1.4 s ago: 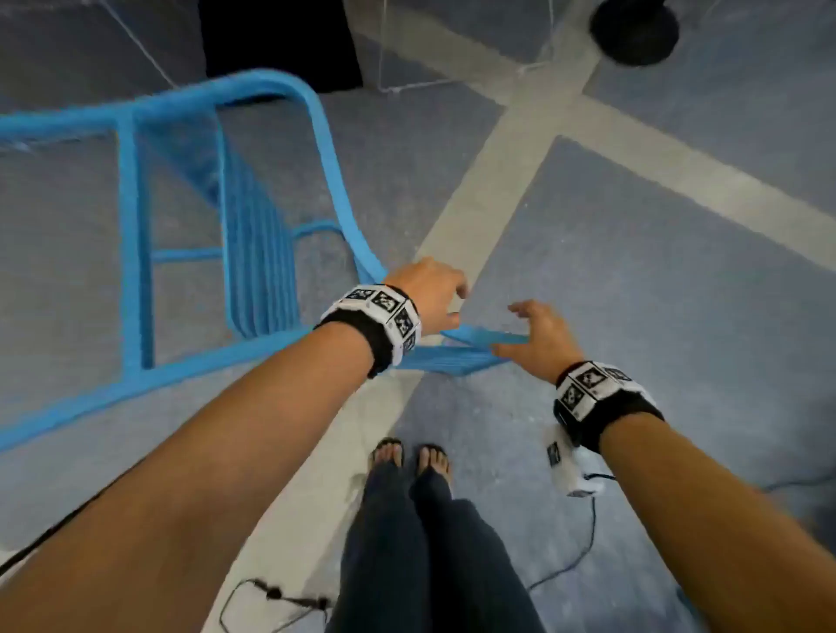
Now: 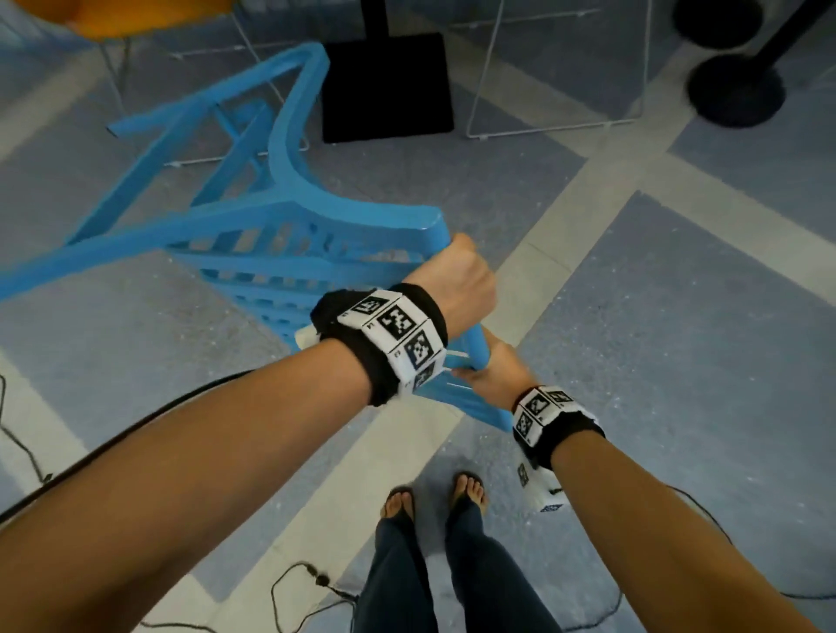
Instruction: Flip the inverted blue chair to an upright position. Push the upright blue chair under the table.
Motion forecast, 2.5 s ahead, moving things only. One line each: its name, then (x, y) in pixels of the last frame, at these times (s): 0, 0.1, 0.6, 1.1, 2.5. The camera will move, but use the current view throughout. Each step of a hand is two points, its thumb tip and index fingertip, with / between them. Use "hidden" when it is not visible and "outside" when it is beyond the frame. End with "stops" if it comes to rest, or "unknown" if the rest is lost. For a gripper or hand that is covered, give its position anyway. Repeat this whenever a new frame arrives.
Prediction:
blue slatted chair: (268, 241) (254, 243) (278, 345) (291, 333) (340, 190)
left hand: (466, 290)/(451, 303) (431, 305)/(412, 312) (278, 413)/(134, 365) (167, 452)/(84, 454) (265, 256)/(207, 266)
right hand: (454, 371)/(455, 339) (445, 369)/(455, 341) (376, 345)/(419, 304) (291, 426)/(318, 392) (357, 252)/(406, 238)

